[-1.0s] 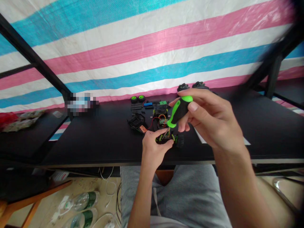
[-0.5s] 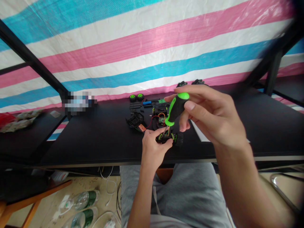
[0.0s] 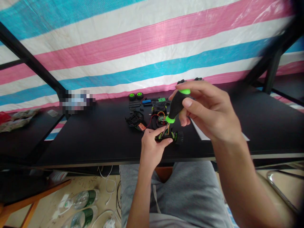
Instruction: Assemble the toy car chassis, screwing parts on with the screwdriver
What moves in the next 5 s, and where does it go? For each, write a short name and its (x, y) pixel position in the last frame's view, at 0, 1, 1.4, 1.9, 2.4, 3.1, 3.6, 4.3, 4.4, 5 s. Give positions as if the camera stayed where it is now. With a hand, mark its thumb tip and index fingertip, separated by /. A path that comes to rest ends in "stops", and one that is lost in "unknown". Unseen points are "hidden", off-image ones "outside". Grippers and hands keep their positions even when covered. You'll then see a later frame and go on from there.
right hand: (180, 103)/(176, 89) (179, 103)/(175, 90) (176, 103)/(177, 87) (181, 101)/(173, 90) (178, 108)/(175, 91) (178, 106)/(172, 88) (169, 110)/(167, 94) (170, 105)/(167, 95) (175, 103)/(168, 93) (171, 106)/(167, 95)

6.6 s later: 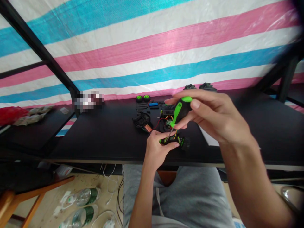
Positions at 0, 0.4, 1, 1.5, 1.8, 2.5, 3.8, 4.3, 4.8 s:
right hand: (186, 105)/(176, 97) (184, 103)/(182, 98) (187, 105)/(183, 98) (187, 104)/(178, 99) (178, 111)/(180, 101) (181, 108)/(180, 100) (184, 106)/(178, 97) (191, 107)/(178, 99) (181, 112)/(180, 99)

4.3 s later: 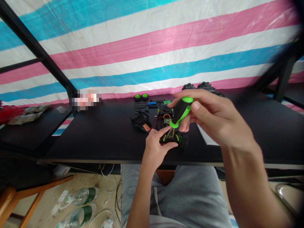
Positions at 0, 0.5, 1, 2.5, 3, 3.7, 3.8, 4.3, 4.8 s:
green and black screwdriver: (180, 113) (179, 113) (179, 113) hidden (265, 128) (288, 125) (291, 125) outside (284, 110)
left hand: (176, 144)/(172, 127) (176, 145)/(172, 128) (176, 145)/(172, 128) (177, 144)/(174, 127) (171, 142)/(175, 127) (172, 142)/(175, 127) (173, 141)/(176, 126) (168, 139)/(175, 123) (203, 123)/(210, 126)
right hand: (190, 106)/(176, 97) (179, 111)/(178, 98) (181, 108)/(181, 96) unknown

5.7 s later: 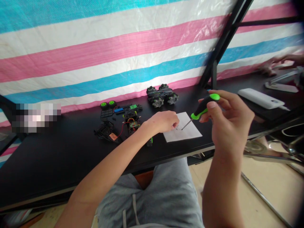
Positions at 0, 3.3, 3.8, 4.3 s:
green and black screwdriver: (201, 109) hidden hidden (205, 126)
left hand: (171, 126)/(173, 130) (176, 123)/(179, 126) (179, 126)/(182, 125) (178, 126)/(180, 128)

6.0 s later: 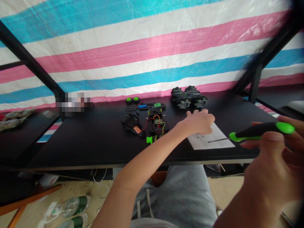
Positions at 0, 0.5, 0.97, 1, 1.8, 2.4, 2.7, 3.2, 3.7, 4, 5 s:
green and black screwdriver: hidden hidden (219, 130) (217, 129) (204, 128) (205, 128) (203, 128) (204, 128) (204, 128) (205, 128) (206, 128)
left hand: (207, 125)/(208, 127) (195, 135)/(198, 138) (157, 133)/(159, 135) (157, 134)/(158, 135) (159, 132)/(162, 135) (158, 132)/(161, 133) (158, 133)/(159, 132) (158, 133)/(161, 132) (160, 133)/(162, 134) stops

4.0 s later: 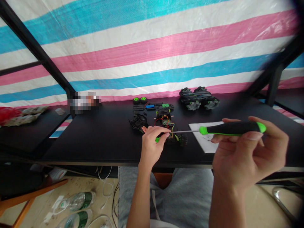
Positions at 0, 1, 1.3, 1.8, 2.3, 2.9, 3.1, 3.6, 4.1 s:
green and black screwdriver: (221, 130) (222, 130) (227, 129) (227, 129) (229, 113) (194, 113) (189, 113) (184, 114) (180, 116)
small screw: (170, 132) (171, 134) (173, 135) (174, 135) (185, 136) (178, 137) hidden hidden hidden
left hand: (168, 133)/(171, 134) (169, 135)/(172, 135) (171, 136)/(172, 137) (171, 138)/(171, 132) (170, 143)/(177, 130) (171, 143)/(178, 130) (171, 144)/(177, 130) stops
right hand: (254, 129)/(253, 122) (252, 128)/(254, 119) (257, 128)/(257, 119) (259, 128)/(256, 120) (250, 104)/(256, 89) (197, 110)/(199, 94) (191, 112)/(191, 97) (183, 114)/(183, 100) (170, 120)/(166, 108)

